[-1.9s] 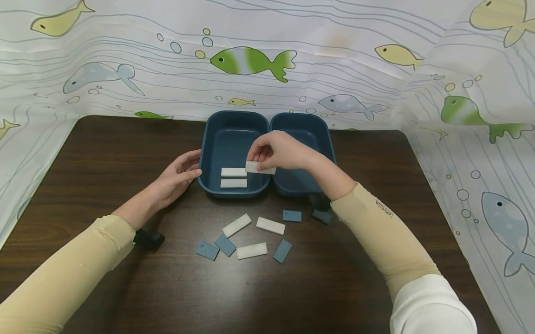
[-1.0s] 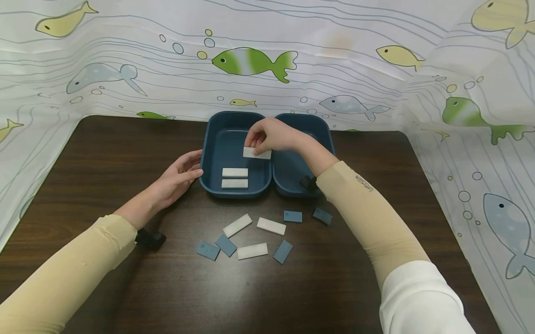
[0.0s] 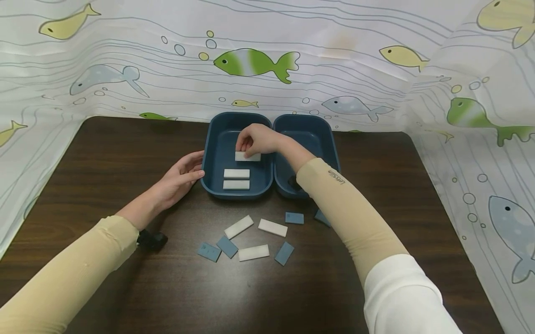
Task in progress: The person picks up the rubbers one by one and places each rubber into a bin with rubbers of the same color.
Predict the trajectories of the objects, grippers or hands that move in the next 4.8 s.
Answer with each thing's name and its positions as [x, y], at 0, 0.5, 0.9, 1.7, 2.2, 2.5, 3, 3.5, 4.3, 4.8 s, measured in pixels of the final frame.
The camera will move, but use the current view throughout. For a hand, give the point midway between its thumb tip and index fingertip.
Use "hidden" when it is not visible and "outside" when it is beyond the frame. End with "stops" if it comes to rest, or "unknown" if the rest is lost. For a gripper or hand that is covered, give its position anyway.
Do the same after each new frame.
white rectangular eraser: [247, 157] [242, 160] [240, 160] stops
right hand: [236, 153] [230, 156] [228, 157] [225, 158] [225, 159] [225, 159] [225, 159] [226, 149] [245, 147] [254, 165]

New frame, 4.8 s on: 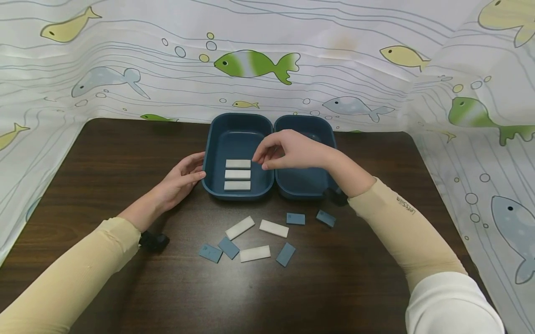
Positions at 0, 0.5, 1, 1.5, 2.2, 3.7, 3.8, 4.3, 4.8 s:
right hand: [255, 166] [261, 187] [266, 207] [265, 223] [264, 229] stops

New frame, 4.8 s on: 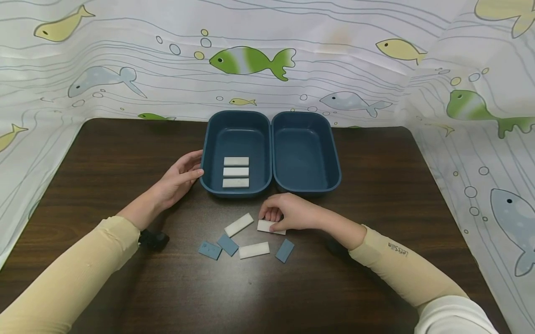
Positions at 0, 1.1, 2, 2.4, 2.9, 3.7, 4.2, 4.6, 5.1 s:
white rectangular eraser: [272, 227] [267, 229] [264, 202] [265, 186] [261, 172] [256, 154] [254, 150] [251, 149] [246, 149]
right hand: [261, 228] [255, 228] [252, 200] [254, 183] [249, 169] [244, 151] [243, 146] [240, 146] [235, 147]

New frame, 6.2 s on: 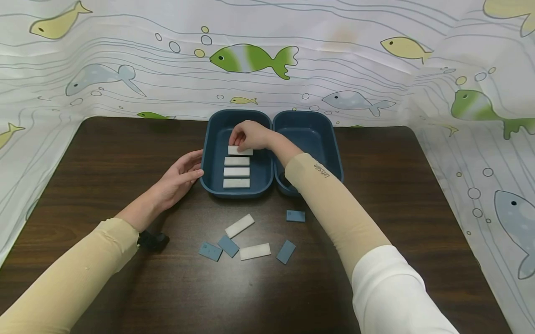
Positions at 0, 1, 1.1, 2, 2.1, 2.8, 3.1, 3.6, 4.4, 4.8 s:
right hand: [229, 147] [226, 146] [226, 147] [227, 147] [227, 147] [227, 147] [226, 147] [226, 146] [219, 135] [214, 136]

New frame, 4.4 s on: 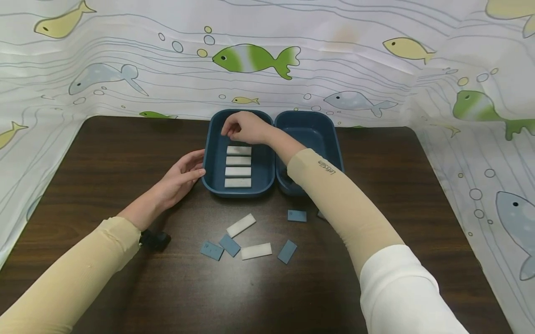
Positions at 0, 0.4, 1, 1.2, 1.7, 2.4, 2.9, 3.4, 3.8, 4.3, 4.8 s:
right hand: [221, 134] [216, 136] [217, 147] [221, 156] [231, 181] [236, 206] [238, 219] [242, 233] [244, 242] [246, 244] [249, 251]

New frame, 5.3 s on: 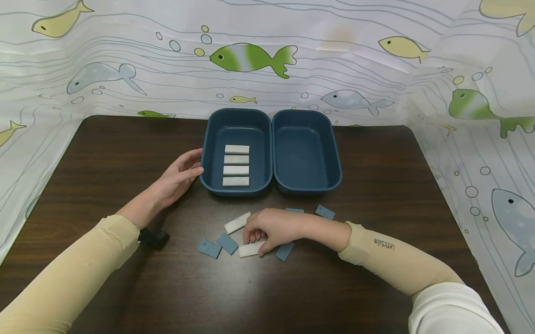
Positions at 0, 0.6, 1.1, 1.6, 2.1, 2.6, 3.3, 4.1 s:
white rectangular eraser: [254, 249] [254, 250] [255, 250] [254, 252] [254, 251] [248, 240] [243, 213] [241, 172]
right hand: [248, 253] [247, 254] [248, 255] [247, 256] [247, 254] [242, 241] [237, 214] [233, 171]

